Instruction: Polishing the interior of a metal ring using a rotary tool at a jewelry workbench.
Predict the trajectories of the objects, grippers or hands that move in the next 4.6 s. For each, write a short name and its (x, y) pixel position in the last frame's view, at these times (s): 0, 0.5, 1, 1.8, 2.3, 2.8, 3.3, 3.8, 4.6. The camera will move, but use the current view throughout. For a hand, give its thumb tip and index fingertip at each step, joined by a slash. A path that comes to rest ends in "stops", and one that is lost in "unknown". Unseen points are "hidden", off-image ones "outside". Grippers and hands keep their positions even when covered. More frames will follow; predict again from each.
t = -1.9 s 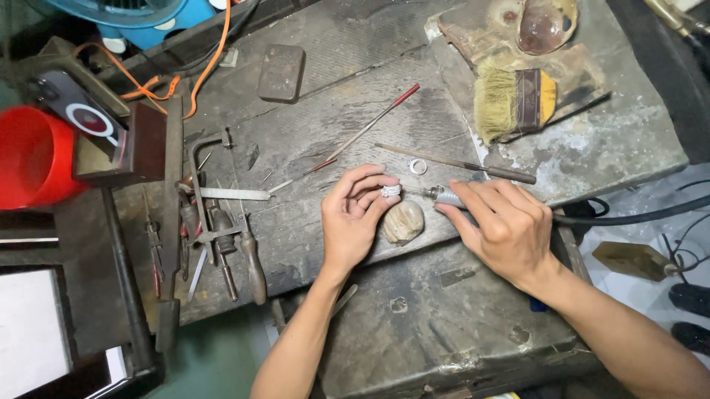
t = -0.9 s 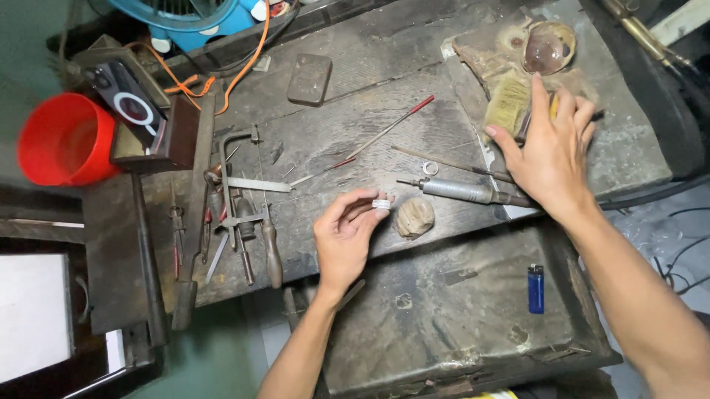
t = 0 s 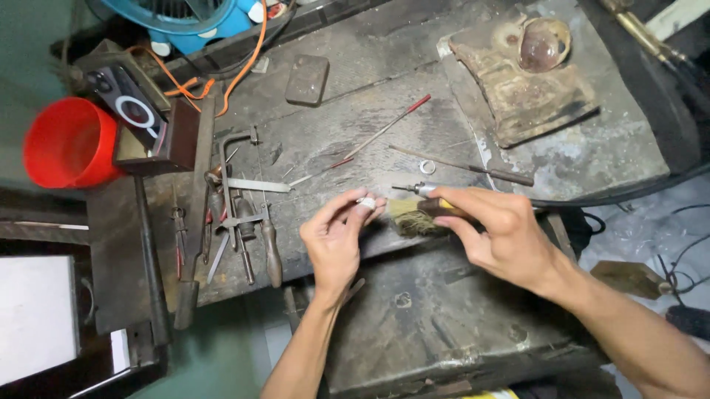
silver metal ring: (367, 203) (370, 210) (373, 217) (384, 218) (390, 222) (380, 220) (376, 217) (379, 224) (384, 224)
wide yellow paintbrush: (427, 211) (402, 206) (450, 199) (434, 183) (424, 198) (433, 197) (419, 207) (475, 96) (461, 90)
left hand: (367, 206)/(365, 192) (378, 203)/(368, 194) (374, 222)/(367, 214) (387, 223)/(388, 205) (389, 228)/(389, 210) (381, 225)/(384, 216) (378, 220)/(377, 211) (378, 226)/(377, 220) (385, 224)/(370, 197)
right hand: (436, 212)/(431, 196) (411, 220)/(411, 198) (451, 211)/(460, 191) (471, 199)/(458, 181) (443, 202)/(441, 174) (452, 210)/(452, 182) (436, 218)/(441, 183) (504, 126)/(548, 79) (445, 198)/(446, 183)

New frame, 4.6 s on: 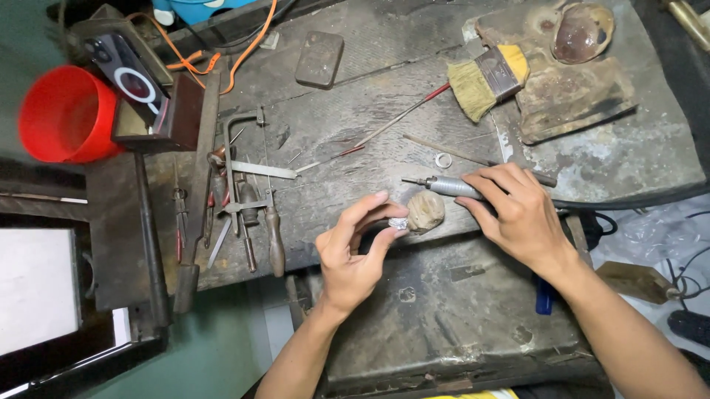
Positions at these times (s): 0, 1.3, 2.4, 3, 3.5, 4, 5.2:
silver metal ring: (397, 224) (385, 213) (371, 190) (371, 189) (370, 194) (365, 190) (368, 198)
gray rotary tool handpiece: (459, 188) (472, 177) stops
left hand: (398, 224)/(384, 194) (391, 212)/(374, 174) (359, 187)/(374, 177) (363, 195)/(365, 192) (369, 202)/(373, 200) (364, 198)/(372, 197) (360, 193)/(376, 192)
right hand: (461, 196)/(463, 180) (481, 186)/(490, 167) (480, 186)/(486, 169) stops

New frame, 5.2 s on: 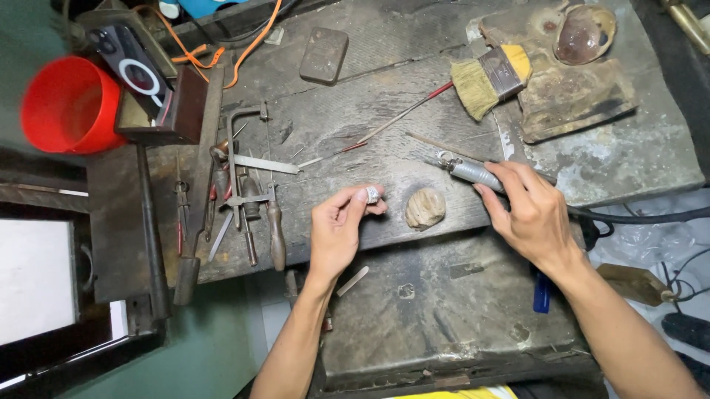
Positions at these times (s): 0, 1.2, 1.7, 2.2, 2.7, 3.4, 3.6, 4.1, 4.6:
silver metal ring: (372, 194) (375, 191) (398, 160) (396, 167) (394, 174) stops
gray rotary tool handpiece: (474, 173) (473, 173) (472, 181) (473, 193) hidden hidden hidden hidden hidden
left hand: (364, 189)/(380, 189) (379, 202)/(375, 195) (402, 171)/(395, 167) (416, 185)/(413, 170) (414, 196)/(419, 193) (415, 199)/(421, 197) (413, 198)/(421, 196) (416, 197)/(421, 195) (411, 198)/(415, 193)
right hand: (481, 185)/(487, 168) (480, 185)/(486, 168) (482, 189)/(476, 172) (481, 203)/(479, 185) (440, 201)/(438, 201) (428, 201)/(450, 206) (432, 195)/(451, 202) (436, 193)/(448, 201) (432, 201)/(437, 198)

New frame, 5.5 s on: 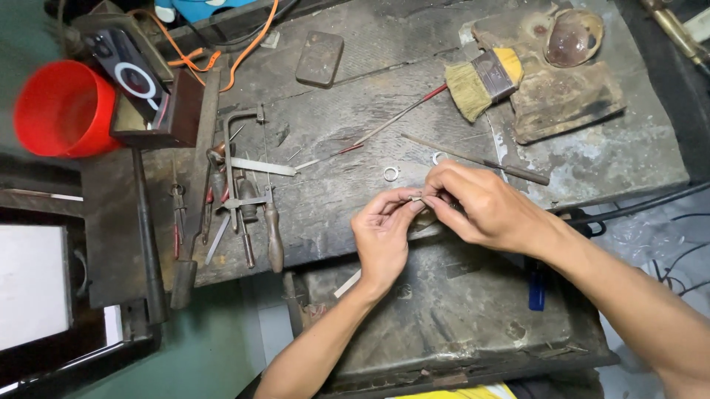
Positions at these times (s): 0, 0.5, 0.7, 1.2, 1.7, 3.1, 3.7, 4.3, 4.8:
silver metal ring: (392, 174) (392, 174) (392, 174) (392, 174) (392, 174) (392, 174) (394, 174) (423, 177) (423, 179)
gray rotary tool handpiece: hidden hidden (456, 214) (467, 210) (454, 213) (482, 226) (476, 192) (481, 189) (475, 191)
left hand: (418, 201)/(414, 193) (420, 208)/(417, 204) (420, 208)/(417, 204) (421, 202)/(417, 199) (419, 195)/(415, 189) (429, 221)/(429, 220) (398, 186)/(385, 161) (430, 184)/(423, 159) (430, 185)/(427, 166)
right hand: (430, 200)/(433, 200) (418, 209)/(427, 210) (427, 198)/(432, 207) (440, 183)/(445, 197) (444, 178)/(448, 185) (246, 361)/(171, 376) (474, 206)/(473, 179) (483, 197)/(479, 186) (479, 198)/(474, 191)

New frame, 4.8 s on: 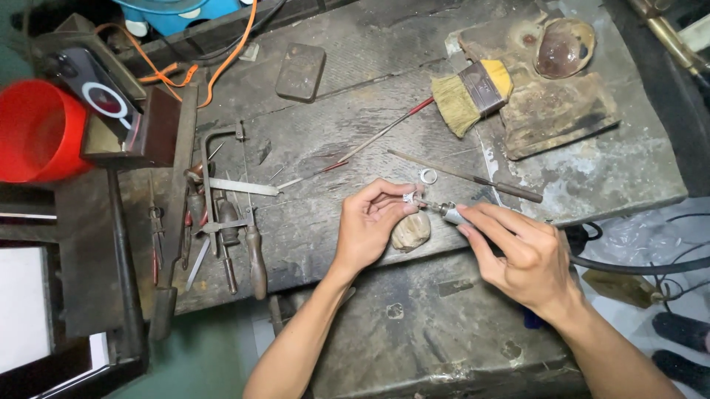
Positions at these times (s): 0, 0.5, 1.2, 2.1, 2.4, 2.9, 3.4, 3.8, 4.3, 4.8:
left hand: (416, 207)/(412, 187) (417, 208)/(412, 192) (416, 208)/(411, 194) (414, 207)/(409, 193) (417, 207)/(416, 185) (415, 207)/(421, 185) (416, 204)/(425, 183) (413, 204)/(419, 186) (412, 204)/(418, 185) (411, 208)/(406, 200)

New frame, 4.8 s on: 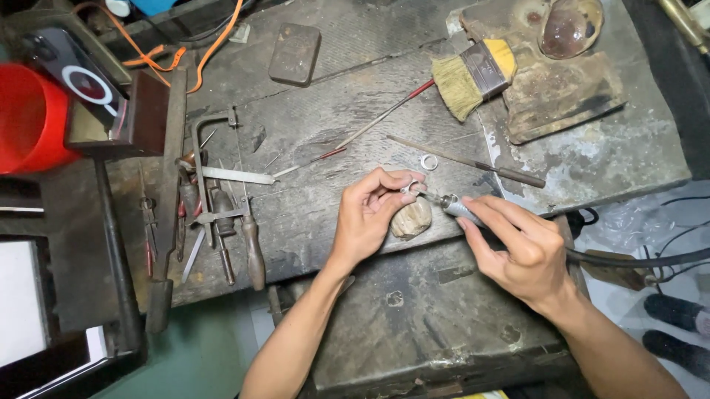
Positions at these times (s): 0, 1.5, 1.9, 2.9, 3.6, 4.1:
gray rotary tool handpiece: (464, 209) (477, 205) (470, 208) stops
left hand: (412, 196)/(406, 188) (398, 182)/(412, 164) (414, 193)/(410, 168) (413, 197)/(403, 192) (415, 194)/(415, 177) (414, 194)/(419, 171)
right hand: (465, 215)/(464, 208) (479, 209)/(481, 201) (470, 212)/(471, 204) stops

